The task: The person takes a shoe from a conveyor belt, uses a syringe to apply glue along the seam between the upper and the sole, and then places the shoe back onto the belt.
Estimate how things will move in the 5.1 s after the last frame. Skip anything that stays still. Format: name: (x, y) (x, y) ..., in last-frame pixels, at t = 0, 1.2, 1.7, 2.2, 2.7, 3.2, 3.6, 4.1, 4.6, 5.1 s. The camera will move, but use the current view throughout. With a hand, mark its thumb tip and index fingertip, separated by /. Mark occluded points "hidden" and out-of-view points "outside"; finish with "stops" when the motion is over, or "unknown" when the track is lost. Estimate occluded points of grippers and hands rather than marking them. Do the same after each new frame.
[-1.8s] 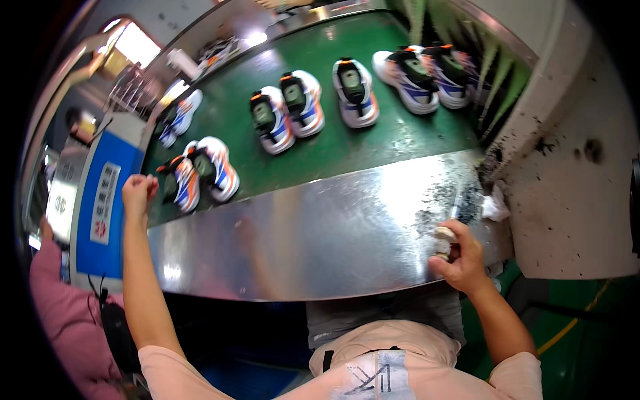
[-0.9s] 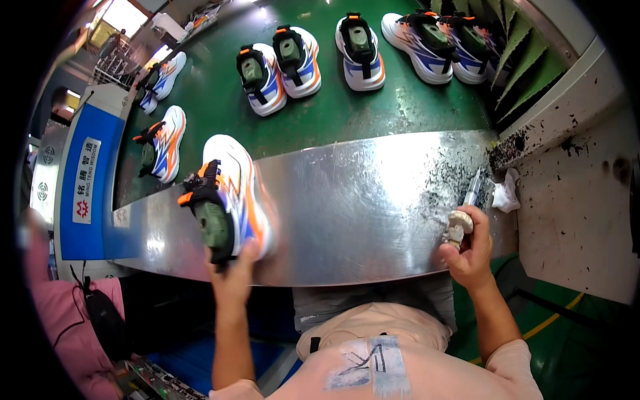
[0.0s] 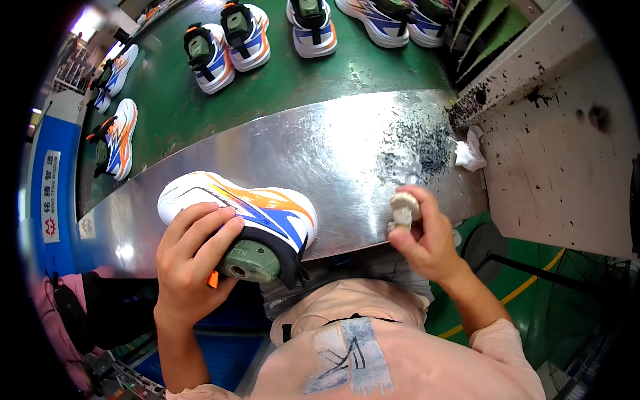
glue syringe with tape-wrapped grip: (404, 205) (423, 164) (421, 188) (230, 185) (151, 191) (136, 208) (178, 222) (257, 263) (353, 252) (364, 241)
white sneaker with orange and blue trim: (243, 222) (226, 231) (227, 227) (227, 234) (245, 237) (247, 234) (238, 237) (228, 243) (233, 238) (255, 217)
left hand: (235, 258)/(239, 224) (240, 268)/(234, 236) (241, 268)/(236, 230) (244, 282)/(245, 264) (263, 302)/(265, 287) (262, 306)/(262, 291) (258, 308)/(262, 294) (248, 296)/(251, 285) (240, 285)/(233, 263) (243, 258)/(236, 209)
right hand: (389, 235)/(402, 192) (416, 195)/(425, 155) (409, 212)/(420, 182) (276, 26)/(214, 163) (131, 114)/(139, 184) (101, 146)/(139, 203) (121, 207)/(200, 209) (265, 290)/(275, 252) (464, 242)/(351, 248) (444, 242)/(357, 232)

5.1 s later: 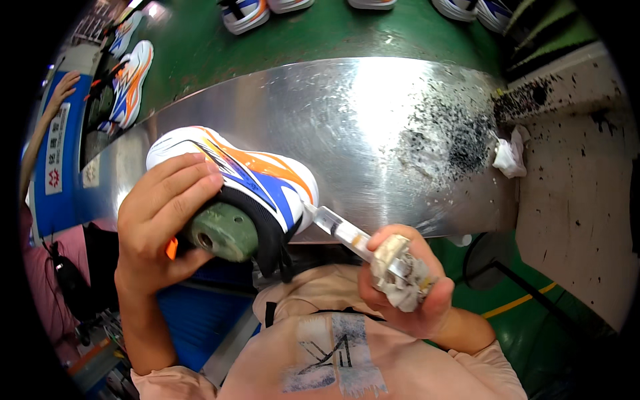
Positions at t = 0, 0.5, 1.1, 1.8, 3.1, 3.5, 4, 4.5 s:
glue syringe with tape-wrapped grip: (368, 248) (402, 242) (347, 274) (216, 163) (398, 279) (378, 261) (346, 269) (474, 172)
white sneaker with orange and blue trim: (240, 190) (288, 194) (297, 210) (206, 231) (230, 237) (239, 206) (241, 180) (162, 42)
left hand: (220, 237)/(215, 178) (259, 221)/(232, 168) (302, 163)/(235, 177) (204, 259)/(184, 243) (227, 273)/(170, 264) (220, 253)/(169, 196) (197, 193)/(182, 132) (141, 47)/(138, 44)
right hand: (470, 282)/(363, 229) (478, 285)/(375, 219) (377, 365)/(332, 250) (248, 88)/(208, 158) (510, 328)/(389, 260) (455, 338)/(369, 246) (340, 365)/(337, 275) (450, 254)/(469, 169)

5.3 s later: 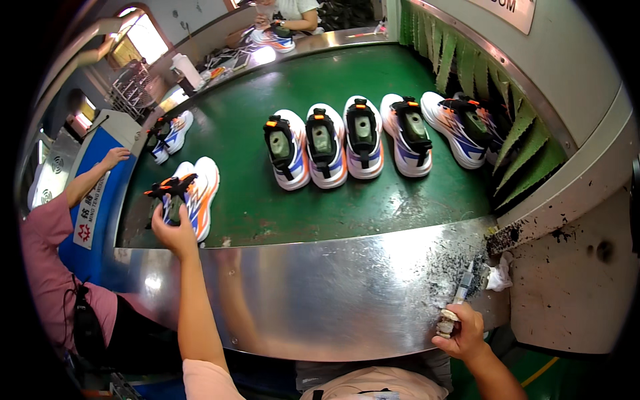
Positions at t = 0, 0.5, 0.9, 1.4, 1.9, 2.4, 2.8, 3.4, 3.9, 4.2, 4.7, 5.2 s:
glue syringe with tape-wrapped grip: (456, 300) (454, 297) (452, 320) (483, 302) (345, 321) (236, 317) (217, 323) (310, 358) (346, 377) (386, 381) (416, 363) (422, 356)
white sneaker with orange and blue trim: (200, 198) (214, 232) (286, 312) (310, 341) (303, 349) (307, 345) (307, 346) (297, 347) (301, 352) (304, 352) (318, 350) (337, 338)
left hand: (180, 204)/(159, 205) (207, 255)/(195, 241) (273, 370)/(254, 338) (310, 366)/(318, 352) (329, 395)/(336, 387) outside/(338, 390) outside/(335, 390) outside/(332, 390) (322, 393)/(328, 388) (325, 392)/(323, 383) (327, 387)/(320, 369) (330, 366)/(323, 337)
right hand: (428, 341)/(449, 308) (429, 327)/(448, 295) (442, 340)/(449, 311) (488, 311)/(478, 294) (418, 310)/(333, 306) (221, 268)/(231, 311) (178, 290)/(231, 316) (325, 382)/(320, 348) outside/(351, 367) (449, 391)/(384, 374) (483, 356)/(409, 359) (476, 355)/(413, 351)

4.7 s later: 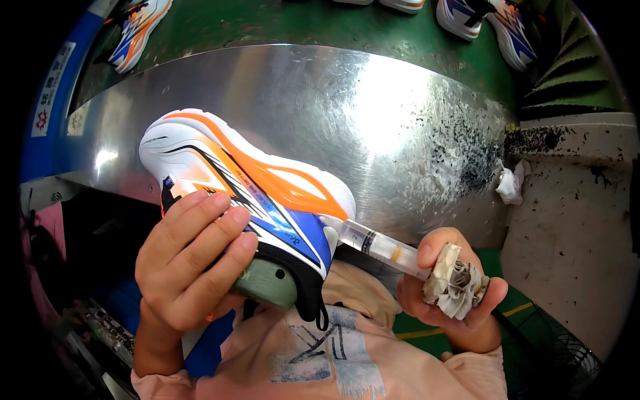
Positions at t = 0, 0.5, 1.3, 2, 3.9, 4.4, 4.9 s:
glue syringe with tape-wrapped grip: (415, 262) (422, 253) (453, 270) (429, 203) (453, 291) (425, 267) (423, 273)
white sneaker with orange and blue trim: (250, 198) (290, 181) (357, 219) (321, 203) (277, 206) (307, 175) (297, 145)
left hand: (255, 275)/(248, 238) (265, 234)/(262, 170) (361, 164)/(326, 106) (342, 282)/(399, 227) (228, 245)/(181, 220) (245, 201)/(236, 112) (234, 136)/(250, 57)
right hand: (529, 285)/(398, 252) (502, 280)/(403, 241) (481, 328)/(430, 246) (483, 204)/(445, 191) (515, 357)/(433, 281) (450, 364)/(416, 269) (414, 380)/(419, 280)

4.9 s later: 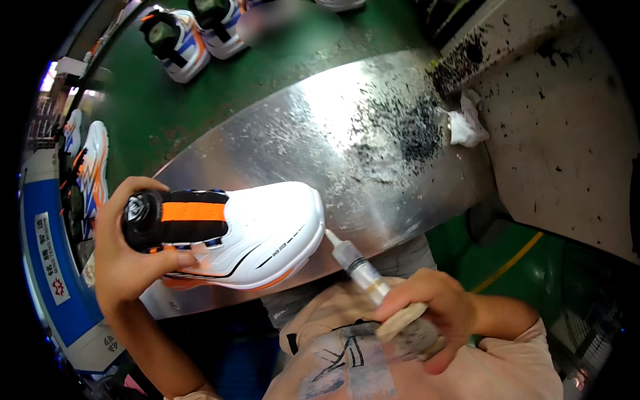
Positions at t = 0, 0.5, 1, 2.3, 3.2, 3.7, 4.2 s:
glue syringe with tape-wrapped grip: (382, 295) (416, 162) (421, 169) (472, 155) (503, 122) (487, 138) (418, 231)
white sneaker with orange and blue trim: (235, 235) (131, 89) (143, 77) stops
white sneaker with orange and blue trim: (92, 168) (92, 168) (95, 176) (215, 217) (209, 257) stops
left hand: (188, 258)/(162, 194) (131, 92)/(116, 88) (81, 202)/(74, 220) (214, 258)/(186, 200) (444, 268)/(437, 225) (363, 245)/(367, 254) (219, 310)/(189, 204)
right hand: (416, 389)/(373, 308) (396, 222)/(410, 163) (395, 230)/(415, 175) (517, 147)/(468, 148) (568, 120)/(497, 96) (551, 129)/(478, 112) (415, 275)/(410, 222)

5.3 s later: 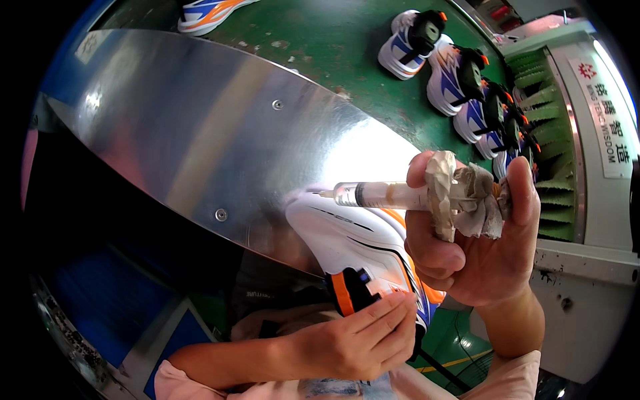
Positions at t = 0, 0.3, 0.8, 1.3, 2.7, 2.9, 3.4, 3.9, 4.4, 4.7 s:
glue syringe with tape-wrapped grip: (415, 196) (391, 181) (445, 234) (459, 302) (464, 310) (466, 307) (477, 311) (463, 327) (440, 236) (455, 284)
white sneaker with orange and blue trim: (362, 255) (367, 255) (361, 255) (365, 259) (459, 271) (465, 270) (473, 290) (465, 296) (402, 280) (359, 276)
left hand: (392, 331)/(401, 324) (396, 340)/(402, 325) (388, 337)/(396, 328) (377, 330)/(387, 327) (415, 300)/(438, 253) (415, 281)/(458, 246) (455, 269)/(469, 233) (475, 253)/(466, 227) (363, 301)/(383, 305) (348, 324)/(358, 333)
right hand: (524, 137)/(400, 180) (496, 106)/(380, 166) (569, 231)/(439, 223) (527, 322)/(445, 293) (492, 326)/(448, 304) (492, 324)/(448, 298) (497, 335)/(457, 299) (480, 358)/(451, 318) (485, 209)/(438, 225) (530, 282)/(437, 278)

